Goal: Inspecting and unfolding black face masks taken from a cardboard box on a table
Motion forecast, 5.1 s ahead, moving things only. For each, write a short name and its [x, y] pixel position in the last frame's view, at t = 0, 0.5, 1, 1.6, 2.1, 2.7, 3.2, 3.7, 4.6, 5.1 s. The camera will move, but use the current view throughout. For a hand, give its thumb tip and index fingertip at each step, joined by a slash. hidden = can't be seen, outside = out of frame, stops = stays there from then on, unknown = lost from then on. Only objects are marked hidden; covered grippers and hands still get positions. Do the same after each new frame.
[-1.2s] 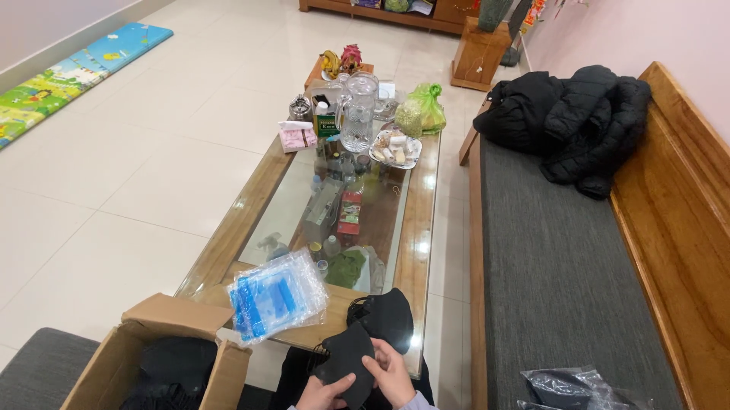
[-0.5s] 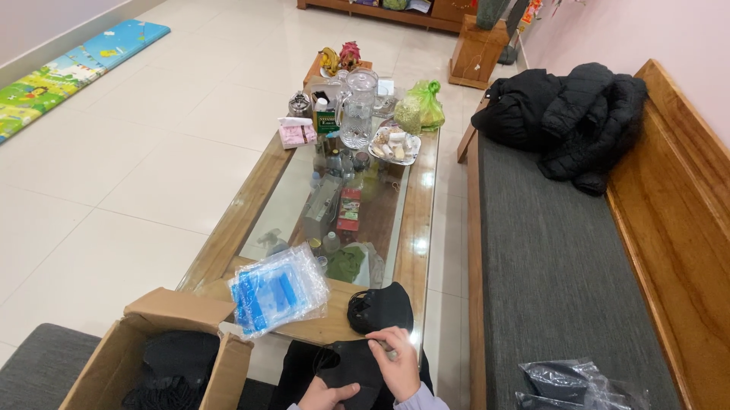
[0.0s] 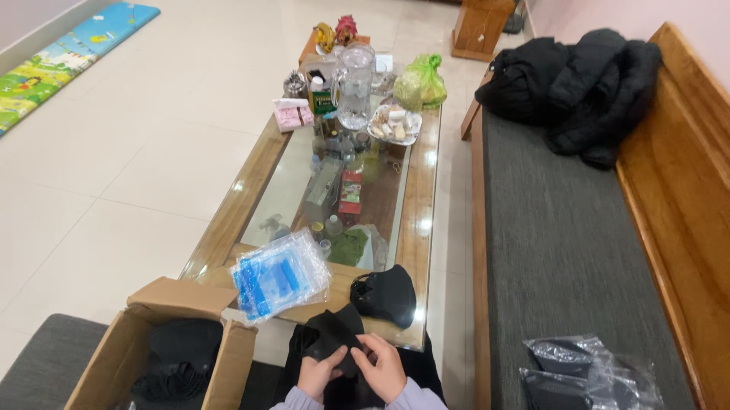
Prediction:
black face mask: [346, 339] [369, 299] [389, 294] [390, 293] [391, 293] [391, 293] [391, 293] hidden hidden hidden
black face mask: [325, 338] [329, 338] [325, 342] [332, 342] [350, 345] [358, 353] [348, 338] [386, 292] stops
left hand: [346, 347]/[345, 344] [341, 352]/[333, 344] [335, 359]/[331, 351] [342, 359]/[336, 349] [356, 361]/[353, 348] [359, 370]/[357, 361] [346, 350]/[342, 343] [331, 347]/[327, 340] [337, 347]/[338, 356] [341, 347]/[342, 348]
right hand: [353, 349]/[352, 342] [381, 316]/[386, 311] [404, 306]/[410, 297] [405, 307]/[415, 293] [366, 332]/[365, 318] [373, 323]/[369, 320] [359, 341]/[360, 335] [398, 303]/[405, 290] [404, 305]/[412, 288] [372, 323]/[367, 322]

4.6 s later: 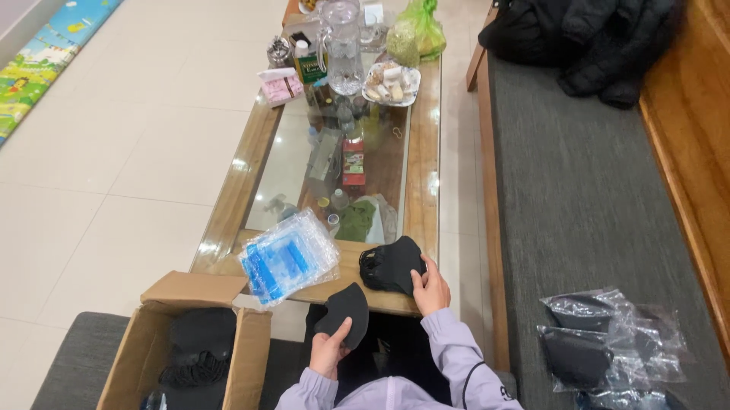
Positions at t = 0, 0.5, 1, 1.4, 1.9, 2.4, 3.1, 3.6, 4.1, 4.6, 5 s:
black face mask: [343, 315] [348, 311] [368, 280] [398, 260] [400, 260] hidden hidden hidden hidden hidden hidden
left hand: [351, 318]/[353, 327] [355, 318]/[356, 319] [357, 319]/[359, 319] [360, 319]/[362, 317] [362, 318]/[365, 317] [365, 315]/[367, 313] [379, 282]/[383, 254] [377, 288]/[382, 257] [373, 293]/[386, 268] [376, 288]/[392, 262] [379, 292]/[388, 258]
right hand: [415, 272]/[421, 255] [383, 294]/[378, 293] [380, 284]/[386, 284] [417, 266]/[419, 252] [413, 269]/[429, 246] [404, 273]/[419, 264] [391, 285]/[405, 257] [394, 284]/[398, 263] [404, 286]/[402, 264] stops

